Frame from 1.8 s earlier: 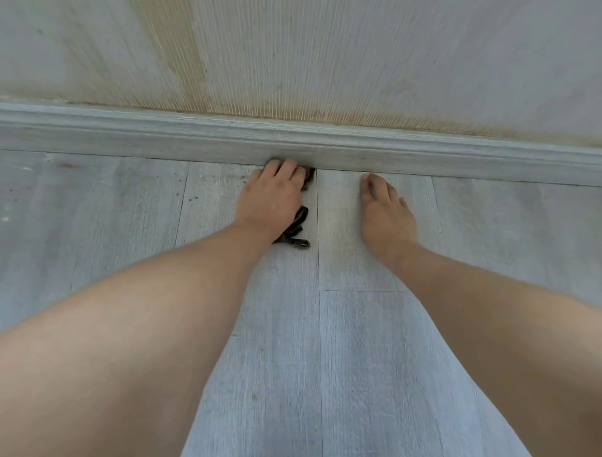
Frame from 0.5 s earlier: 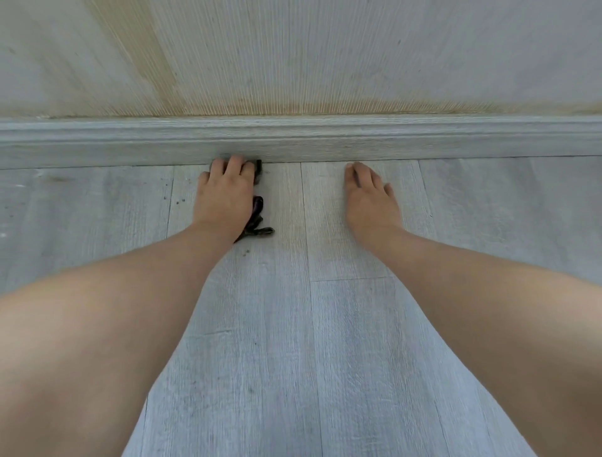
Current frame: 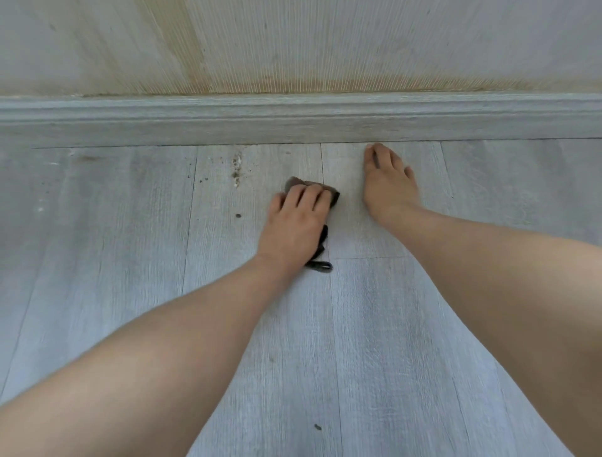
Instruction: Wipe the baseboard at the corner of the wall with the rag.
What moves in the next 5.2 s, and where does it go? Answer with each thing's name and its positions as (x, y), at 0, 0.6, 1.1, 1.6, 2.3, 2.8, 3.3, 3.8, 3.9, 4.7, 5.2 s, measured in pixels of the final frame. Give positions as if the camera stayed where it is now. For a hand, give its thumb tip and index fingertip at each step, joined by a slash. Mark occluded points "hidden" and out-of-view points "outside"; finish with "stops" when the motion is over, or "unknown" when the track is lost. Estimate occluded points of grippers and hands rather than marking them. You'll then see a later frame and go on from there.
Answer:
gray and purple rag with black trim: (309, 219) (283, 182) (287, 177) (285, 177) (269, 176) (262, 175) (220, 180) (211, 197) (212, 195) (449, 209) (315, 208)
left hand: (308, 217)/(315, 200) (288, 179)/(302, 152) (289, 169)/(296, 154) (289, 162)/(297, 155) (266, 171)/(275, 162) (269, 154)/(271, 150) (227, 160)/(234, 145) (214, 200)/(227, 173) (211, 194)/(224, 170) (466, 201)/(484, 181) (331, 202)/(339, 177)
right hand: (377, 179)/(374, 141) (337, 167)/(334, 141) (335, 167)/(334, 140) (334, 168)/(334, 141) (335, 168)/(335, 140) (337, 168)/(335, 140) (337, 169)/(336, 140) (336, 171)/(335, 142) (334, 169)/(334, 140) (502, 209)/(501, 187) (386, 192)/(385, 161)

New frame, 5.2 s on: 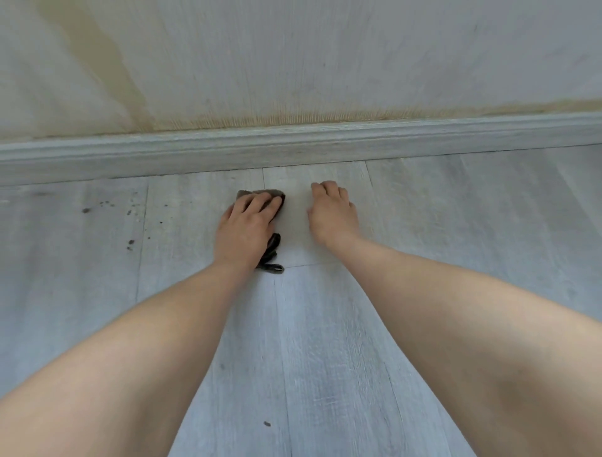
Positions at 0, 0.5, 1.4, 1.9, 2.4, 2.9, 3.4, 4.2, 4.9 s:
gray and purple rag with black trim: (258, 224) (207, 239) (225, 210) (151, 225) (217, 199) (114, 210) (87, 206) (166, 254) (45, 216)
left hand: (271, 218)/(277, 195) (187, 228)/(186, 207) (63, 288)/(62, 260) (55, 281)/(44, 262) (49, 281)/(42, 261) (48, 282)/(41, 260) (49, 282)/(43, 260) (11, 303)/(16, 289) outside
right hand: (318, 205)/(315, 179) (199, 215)/(206, 197) (222, 215)/(213, 178) (140, 237)/(139, 190) (206, 195)/(215, 172) (109, 202)/(100, 181) (80, 203)/(63, 184) (148, 259)/(175, 222) (25, 227)/(49, 184)

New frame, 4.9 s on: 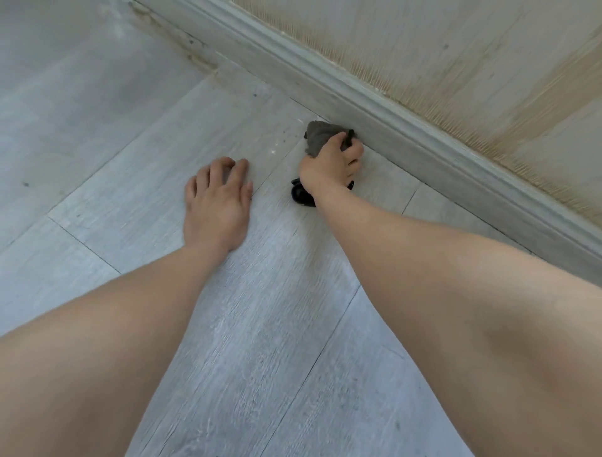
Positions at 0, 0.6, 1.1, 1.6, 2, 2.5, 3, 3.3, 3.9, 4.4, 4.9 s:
gray and purple rag with black trim: (324, 156) (361, 172) (364, 167) (378, 172) (416, 192) (395, 179) (358, 158) (387, 177) (345, 151) (326, 139) (286, 137)
left hand: (247, 180)/(242, 161) (244, 180)/(237, 160) (245, 179)/(237, 161) (227, 163)/(215, 152) (230, 162)/(222, 158) (231, 164)/(223, 158) (228, 163)/(220, 159) (231, 165)/(223, 163) (227, 166)/(222, 162) (226, 166)/(222, 161) (192, 152)/(194, 132)
right hand: (309, 156)/(346, 133) (347, 168)/(380, 146) (369, 166)/(366, 130) (387, 172)/(376, 145) (429, 203)/(415, 176) (409, 187)/(396, 159) (367, 149)/(359, 138) (397, 179)/(391, 148) (349, 149)/(353, 120) (327, 134)/(330, 106) (269, 142)/(305, 117)

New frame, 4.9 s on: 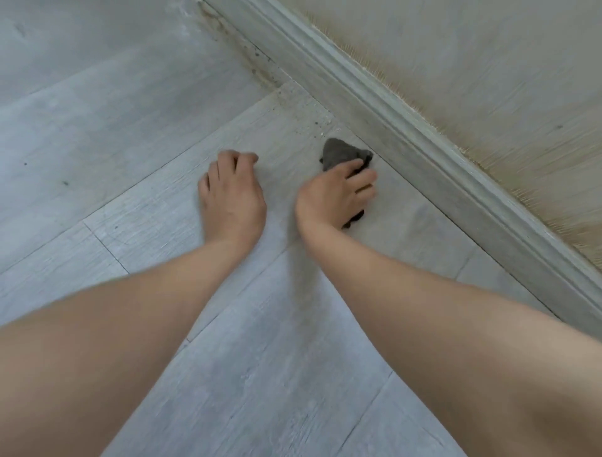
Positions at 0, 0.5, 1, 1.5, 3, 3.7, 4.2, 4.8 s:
gray and purple rag with black trim: (342, 175) (316, 133) (353, 171) (312, 119) (305, 118) (269, 89) (250, 88) (276, 83)
left hand: (245, 177)/(249, 156) (217, 159)/(220, 148) (219, 156)/(220, 147) (219, 150)/(221, 139) (201, 127)/(201, 120) stops
right hand: (324, 178)/(367, 158) (323, 124)/(329, 120) (342, 167)/(366, 143) (305, 121)/(315, 89) (301, 120)/(311, 90) (268, 88)/(290, 59) (241, 88)/(262, 57) (283, 84)/(278, 53)

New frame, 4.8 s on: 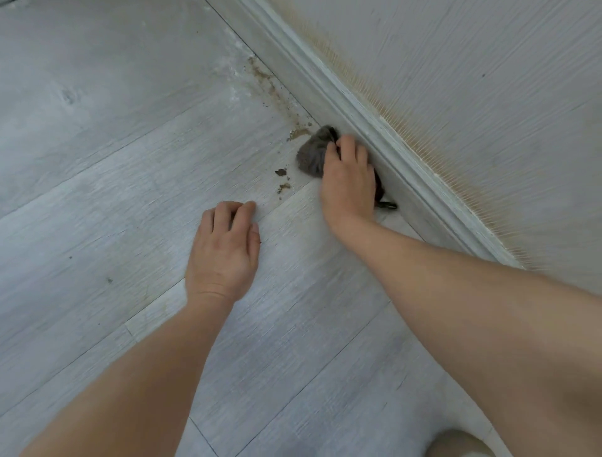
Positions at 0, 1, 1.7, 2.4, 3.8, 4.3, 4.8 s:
gray and purple rag with black trim: (331, 165) (361, 198) (328, 162) (293, 164) (231, 144) hidden hidden
left hand: (253, 222)/(248, 207) (253, 223)/(250, 206) (253, 222)/(250, 206) (246, 227)/(251, 212) outside unknown
right hand: (340, 168)/(338, 132) (365, 217)/(368, 179) (329, 174)/(337, 133) (282, 175)/(311, 141) (272, 118)/(230, 95) unknown

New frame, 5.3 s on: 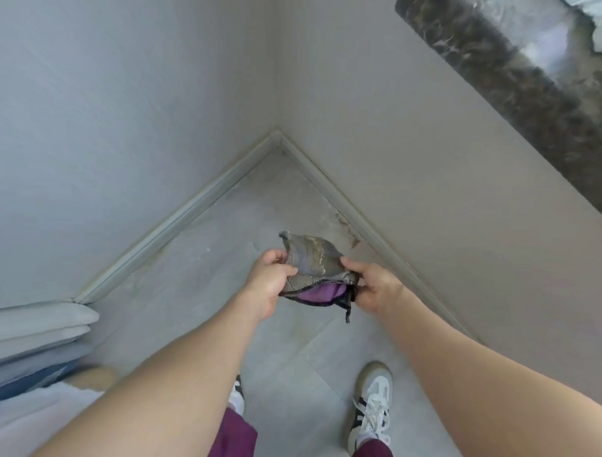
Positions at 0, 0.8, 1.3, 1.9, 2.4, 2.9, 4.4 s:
gray and purple rag with black trim: (316, 270) (291, 243) (290, 210) (331, 232) (376, 282) (364, 277) (352, 251)
left hand: (293, 274)/(293, 260) (287, 229)/(289, 222) (285, 203)/(288, 195) (310, 220)/(312, 211) (326, 242)/(328, 230) (371, 280)/(376, 267) (357, 261)/(361, 244)
right hand: (336, 263)/(333, 267) (297, 244)/(287, 217) (306, 212)/(307, 203) (324, 229)/(332, 218) (373, 272)/(395, 266) (390, 286)/(393, 280) (377, 282)/(385, 268)

